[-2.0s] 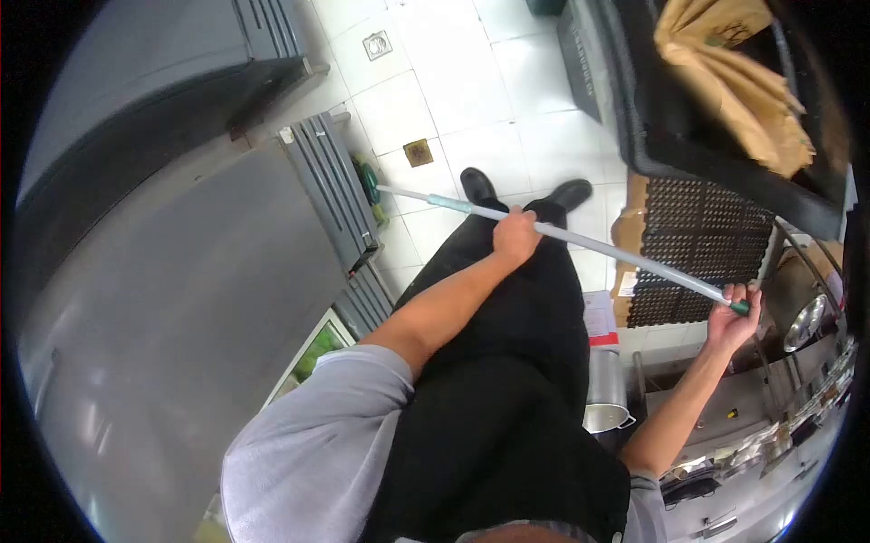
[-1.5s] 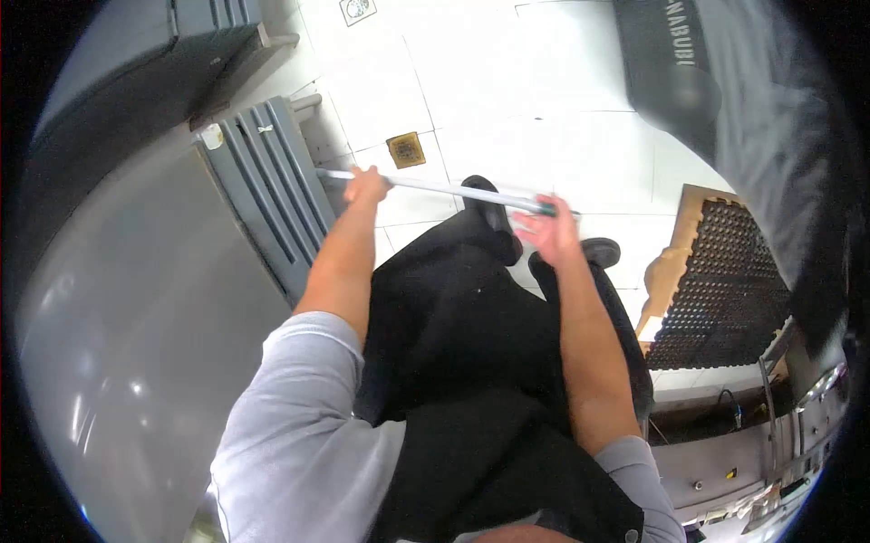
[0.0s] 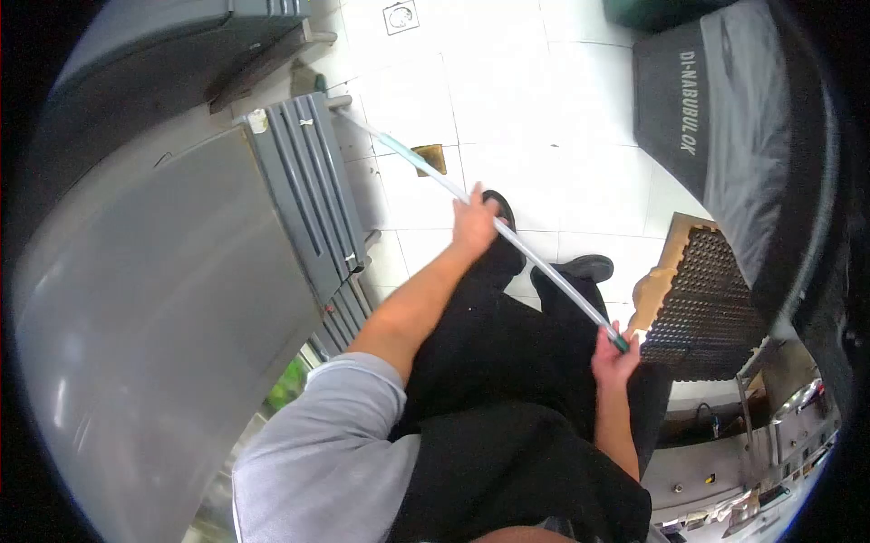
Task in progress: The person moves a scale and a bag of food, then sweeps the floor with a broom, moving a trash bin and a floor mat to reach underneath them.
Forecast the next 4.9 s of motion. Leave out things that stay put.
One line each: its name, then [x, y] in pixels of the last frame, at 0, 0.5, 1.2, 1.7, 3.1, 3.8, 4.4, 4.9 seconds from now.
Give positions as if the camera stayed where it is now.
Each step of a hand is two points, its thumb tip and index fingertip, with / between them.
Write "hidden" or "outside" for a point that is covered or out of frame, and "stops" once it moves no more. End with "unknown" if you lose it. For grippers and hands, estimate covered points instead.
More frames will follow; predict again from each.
green broom with gray handle: [449, 185] [451, 202] [512, 229] [426, 223] [431, 432] [362, 501] outside [559, 421]
left hand: [502, 222]/[493, 209] [445, 207]/[434, 192] [584, 274]/[574, 253] [405, 223]/[390, 208] [517, 263]/[486, 277] [479, 366]/[465, 368] [496, 254]/[474, 242] [572, 374]/[565, 367]
right hand: [639, 336]/[624, 333] [616, 230]/[599, 235] [749, 360]/[733, 365] [542, 214]/[519, 223] unknown

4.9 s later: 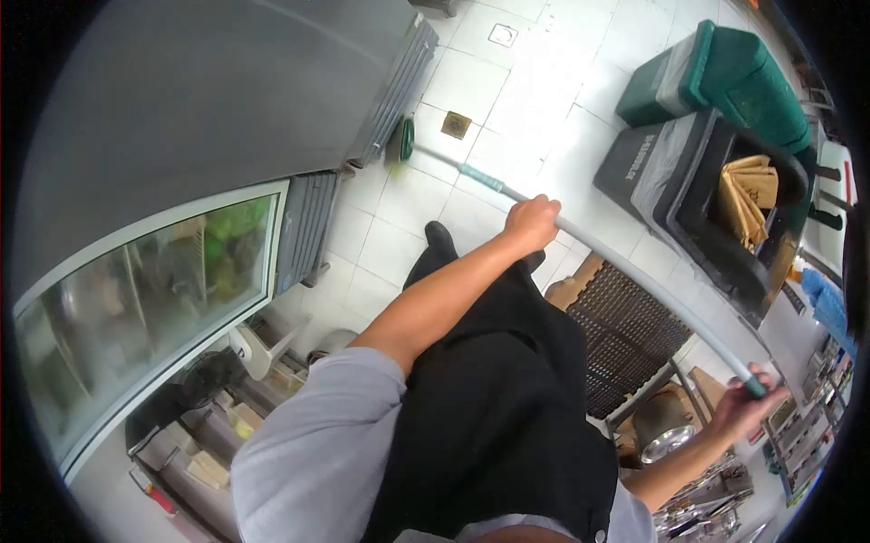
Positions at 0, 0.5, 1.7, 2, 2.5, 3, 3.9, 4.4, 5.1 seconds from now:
green broom with gray handle: [560, 221] [472, 182] [464, 159] [532, 237] [423, 227] [432, 228] [444, 227] [617, 222] outside
left hand: [555, 221]/[550, 218] [465, 176]/[461, 175] [447, 152]/[443, 142] [567, 271]/[565, 267] [412, 223]/[408, 225] [465, 238]/[461, 233] [485, 245]/[475, 237] [612, 215]/[598, 206] [636, 14]/[626, 11]
right hand: [783, 391]/[762, 378] [605, 247]/[590, 245] [572, 225]/[557, 220] [692, 386]/[684, 381] [528, 263]/[521, 263] [594, 289]/[582, 291] [627, 271]/[612, 278] [813, 434]/[803, 402] unknown

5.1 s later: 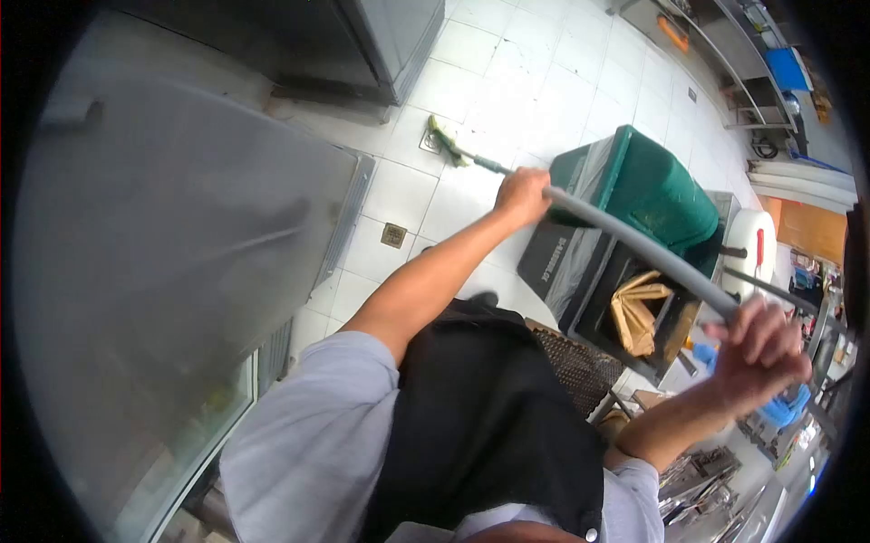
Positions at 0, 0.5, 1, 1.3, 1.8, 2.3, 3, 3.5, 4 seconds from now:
green broom with gray handle: [560, 198] [604, 120] [382, 81] [349, 43] [325, 78] [303, 71] [344, 96] [390, 72] [424, 90]
left hand: [551, 195]/[542, 192] [586, 139]/[569, 143] [367, 106]/[359, 106] [343, 85]/[340, 85] [301, 93]/[304, 93] [298, 77]/[294, 80] [341, 104]/[335, 105] [392, 94]/[384, 100] [409, 113]/[403, 117]

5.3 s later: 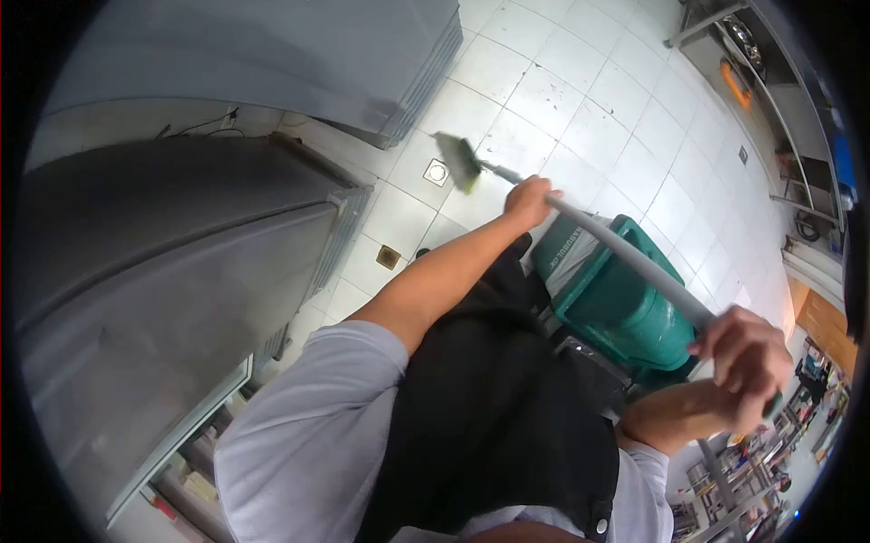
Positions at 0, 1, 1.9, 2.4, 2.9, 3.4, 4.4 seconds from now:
green broom with gray handle: [560, 205] [442, 313] [415, 313] [376, 249] [391, 279] [421, 293] [447, 376]
left hand: [559, 195]/[545, 197] [469, 287]/[461, 285] [410, 310]/[409, 306] [363, 239]/[363, 229] [381, 274]/[381, 271] [416, 289]/[419, 280] [461, 361]/[450, 355]
right hand: [767, 383]/[736, 384] [586, 533]/[558, 510] [511, 382]/[507, 382] [440, 292]/[429, 290] [465, 321]/[455, 320] [490, 354]/[478, 350] [554, 537]/[547, 512]

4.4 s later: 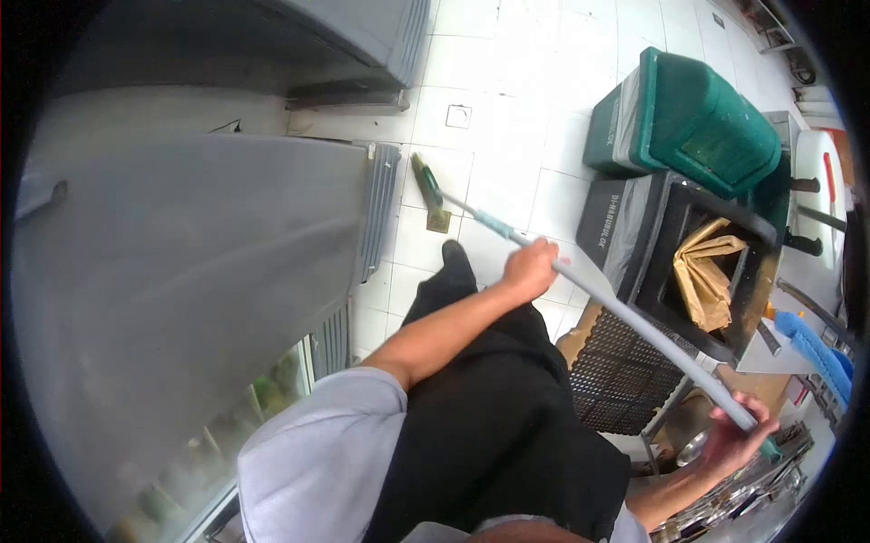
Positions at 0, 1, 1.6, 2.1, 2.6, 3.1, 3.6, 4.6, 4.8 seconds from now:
green broom with gray handle: [560, 267] [490, 43] outside outside outside outside [576, 22] [481, 53] [497, 65]
left hand: [566, 261]/[550, 262] [511, 101]/[505, 100] [586, 41]/[577, 48] [608, 2]/[598, 9] outside/[511, 5] outside [565, 30]/[562, 35] [513, 67]/[510, 65] [531, 68]/[529, 66]

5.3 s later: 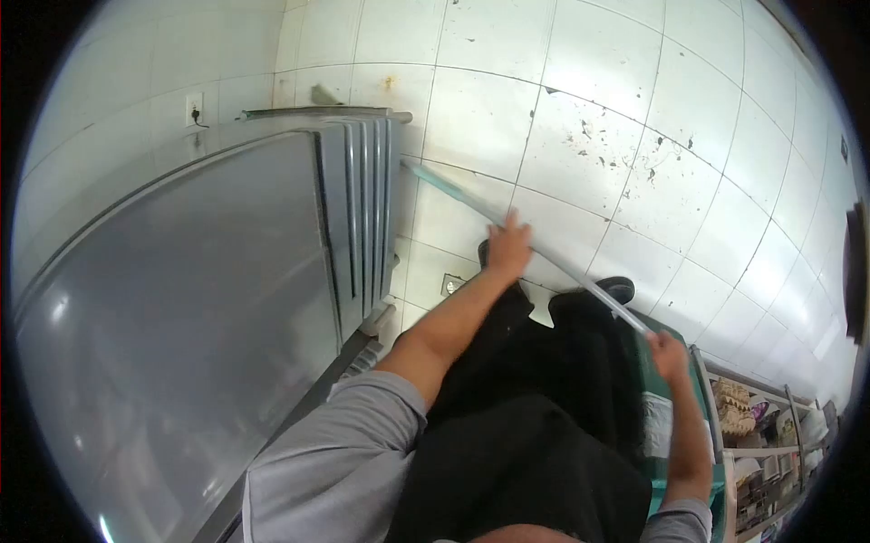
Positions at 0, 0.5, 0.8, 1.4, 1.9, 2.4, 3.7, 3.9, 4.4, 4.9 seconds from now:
green broom with gray handle: [492, 217] [451, 216] [512, 247] [510, 232] [629, 419] [682, 540] [655, 385] [550, 293] [436, 211] [491, 242]
left hand: [527, 247]/[524, 230] [427, 215]/[420, 205] [555, 279]/[551, 258] [493, 232]/[480, 218] [667, 467]/[671, 448] [696, 473]/[675, 459] [640, 362]/[633, 347] [541, 289]/[534, 276] [420, 203]/[419, 196] [482, 241]/[479, 230]
right hand: [650, 335]/[660, 347] [559, 246]/[580, 254] [676, 343]/[688, 352] [637, 254]/[664, 265] unknown

